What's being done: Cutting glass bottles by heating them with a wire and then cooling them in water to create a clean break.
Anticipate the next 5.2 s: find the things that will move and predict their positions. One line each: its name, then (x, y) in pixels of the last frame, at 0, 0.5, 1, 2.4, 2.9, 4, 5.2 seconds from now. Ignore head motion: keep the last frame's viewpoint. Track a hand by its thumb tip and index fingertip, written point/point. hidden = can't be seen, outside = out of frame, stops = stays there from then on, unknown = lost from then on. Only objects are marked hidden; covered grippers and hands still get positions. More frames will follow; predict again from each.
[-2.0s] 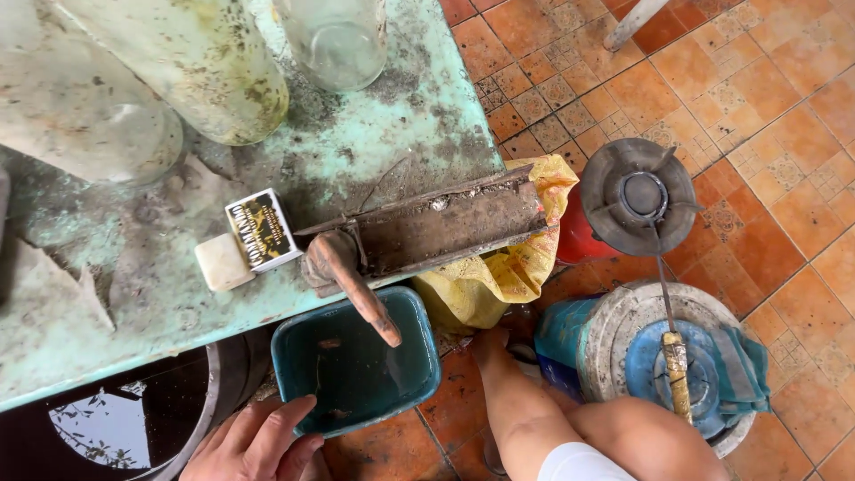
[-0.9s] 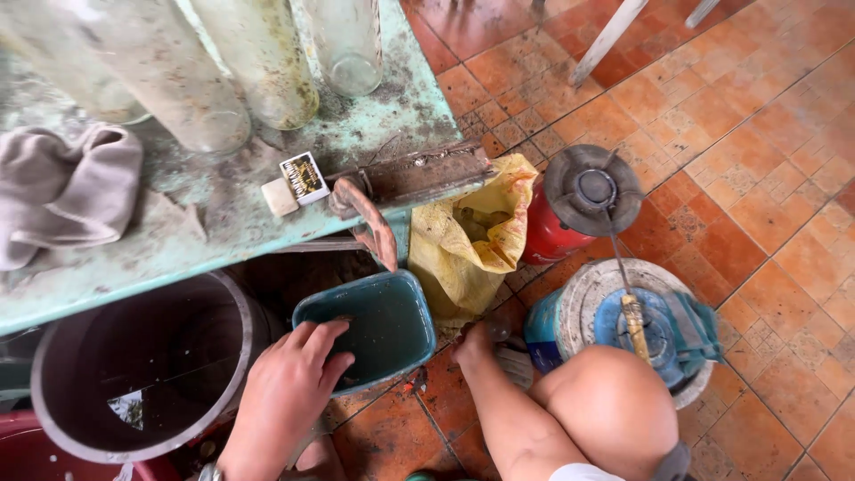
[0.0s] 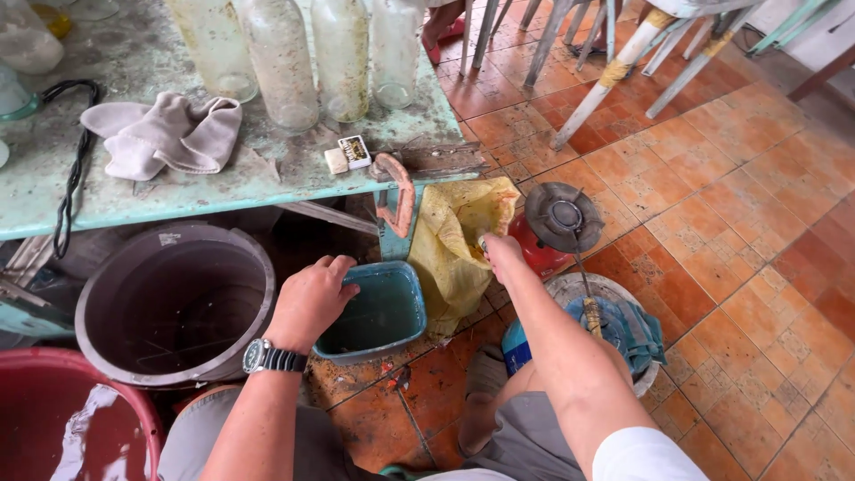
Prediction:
left hand: (355, 290)/(350, 266) (361, 287)/(356, 264) (357, 293)/(347, 271) (344, 292)/(326, 311) (337, 300)/(318, 310) (338, 312)/(324, 319) (87, 219)/(51, 212)
right hand: (485, 234)/(485, 246) (475, 276)/(474, 250) (502, 258)/(508, 247) (438, 384)/(432, 369) (426, 381)/(422, 364) (436, 391)/(430, 372) (428, 388)/(416, 372)

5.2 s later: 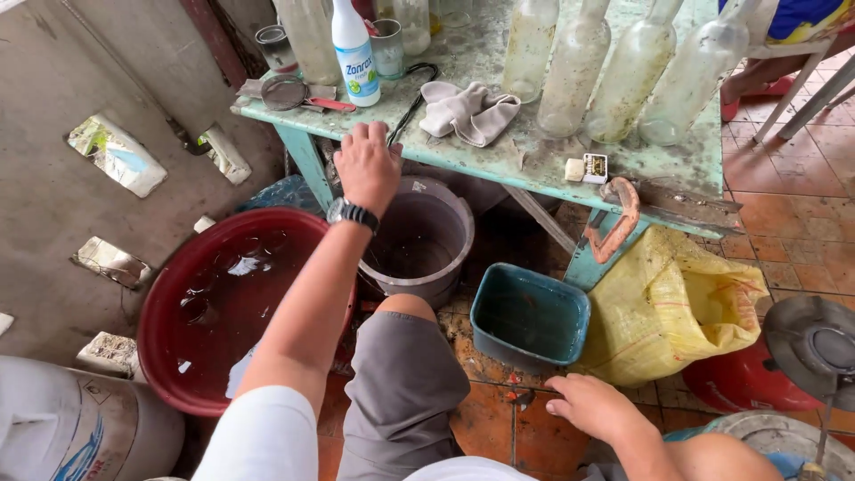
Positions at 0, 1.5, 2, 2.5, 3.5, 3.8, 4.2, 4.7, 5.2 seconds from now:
black twisted wire loop tool: (406, 114) (210, 355) (222, 318) (228, 327) (206, 341) (198, 367) (200, 395) (206, 396) (252, 380)
left hand: (400, 149)/(386, 138) (191, 389)/(201, 395) (197, 353)/(208, 356) (214, 347)/(216, 357) (180, 381)/(187, 376) (170, 406)/(178, 405) (177, 437)/(179, 437) (188, 423)/(191, 431) (232, 401)/(235, 406)
right hand: (551, 403)/(547, 386) (565, 416)/(572, 405) (586, 426)/(594, 414) (591, 426)/(601, 416) (575, 409)/(581, 395) (566, 402)/(570, 389) (560, 403)/(566, 388) (563, 407)/(569, 394) (562, 409)/(568, 395)

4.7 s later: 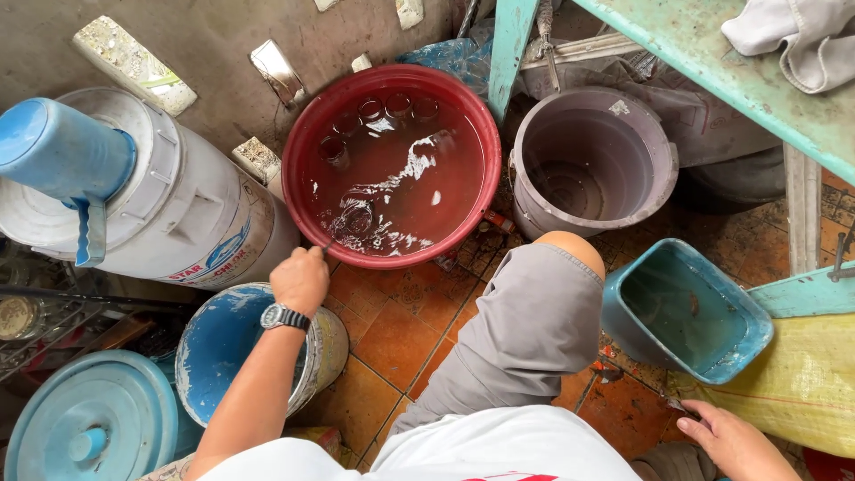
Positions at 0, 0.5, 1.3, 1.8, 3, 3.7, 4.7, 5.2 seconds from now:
black twisted wire loop tool: (337, 238) (368, 236) (347, 209) (341, 205) (339, 189) (351, 181) (479, 57) outside
left hand: (319, 256)/(318, 263) (349, 248)/(349, 253) (328, 230)/(330, 225) (324, 225)/(325, 224) (322, 217)/(323, 205) (329, 209)/(333, 198) (413, 136)/(415, 128) outside
right hand: (675, 415)/(682, 402) (671, 414)/(677, 402) (671, 421)/(679, 411) (670, 423)/(679, 415) (675, 431)/(682, 420) (674, 424)/(681, 415) (687, 420)/(686, 397) (692, 414)/(690, 401)

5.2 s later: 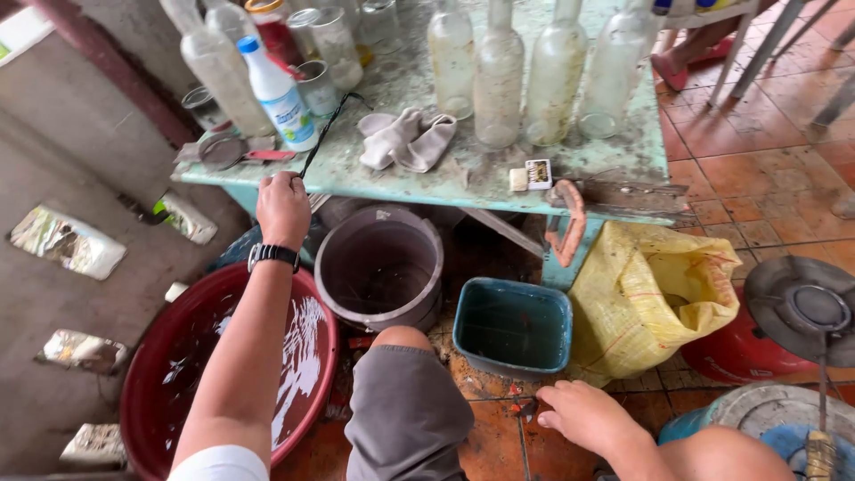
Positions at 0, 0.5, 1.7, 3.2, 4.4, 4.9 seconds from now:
clear glass bottle: (452, 60) (452, 60) (429, 63) (633, 171) (682, 175) (682, 175)
black twisted wire loop tool: (322, 136) (363, 104) (312, 172) stops
left hand: (293, 180)/(296, 178) (354, 133)/(344, 123) outside (753, 204)/(755, 185) (480, 207)/(490, 224) (424, 185)/(443, 196)
right hand: (542, 418)/(542, 406) (546, 422)/(546, 405) (550, 419)/(558, 414) (551, 417)/(558, 405) (546, 420)/(546, 416) (543, 351)/(547, 342)

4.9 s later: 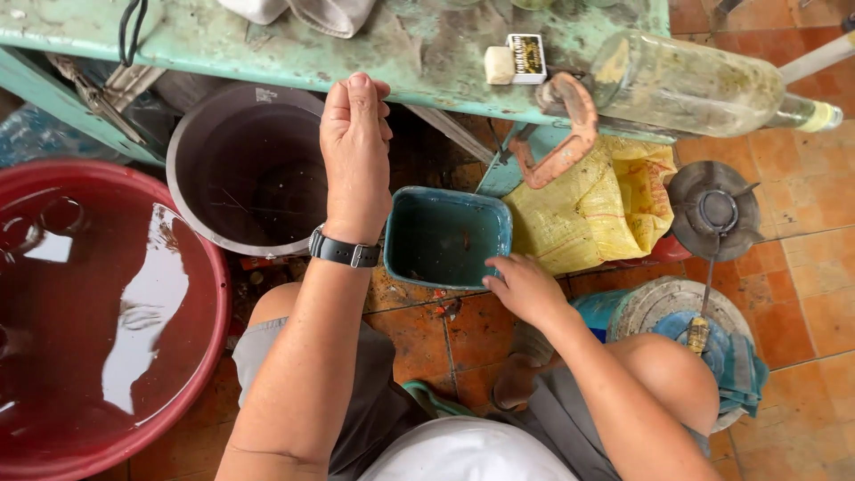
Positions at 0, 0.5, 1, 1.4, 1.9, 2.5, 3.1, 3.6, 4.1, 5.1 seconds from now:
left hand: (358, 79)/(387, 98) (313, 74)/(342, 93) (337, 74)/(350, 91) (345, 78)/(358, 94) (352, 77)/(363, 91) (330, 73)/(345, 86) (330, 71)/(342, 85) (331, 72)/(336, 87) (343, 75)/(350, 81) (329, 73)/(333, 85)
right hand: (487, 280)/(488, 266) (458, 239)/(476, 243) (469, 244)/(474, 254) (688, 183)/(682, 180) (666, 190)/(654, 188) (463, 265)/(460, 254) (458, 255)/(460, 255) (640, 188)/(638, 179) (632, 192)/(636, 187) (654, 192)/(654, 164)

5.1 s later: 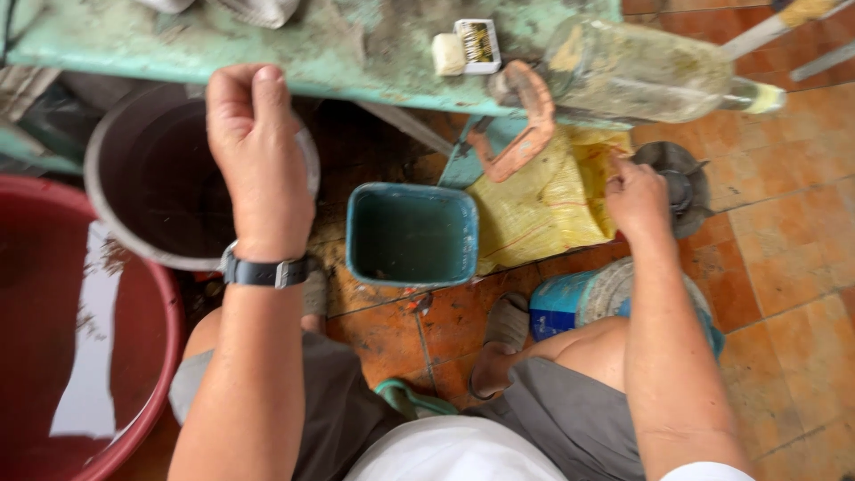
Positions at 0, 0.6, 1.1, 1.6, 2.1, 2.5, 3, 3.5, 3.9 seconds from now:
left hand: (267, 72)/(273, 86) (253, 73)/(267, 83) (244, 70)/(262, 74) (245, 72)/(261, 76) (241, 71)/(253, 77) (256, 75)/(266, 85) (447, 243)/(425, 230) (449, 281)/(420, 274) (439, 265)/(415, 256)
right hand: (619, 178)/(618, 149) (485, 256)/(480, 251) (381, 308)/(381, 268) (385, 283)/(384, 280) (479, 238)/(479, 235) (634, 185)/(621, 170) (598, 179)/(602, 176) (615, 174)/(613, 149) (590, 206)/(604, 222)

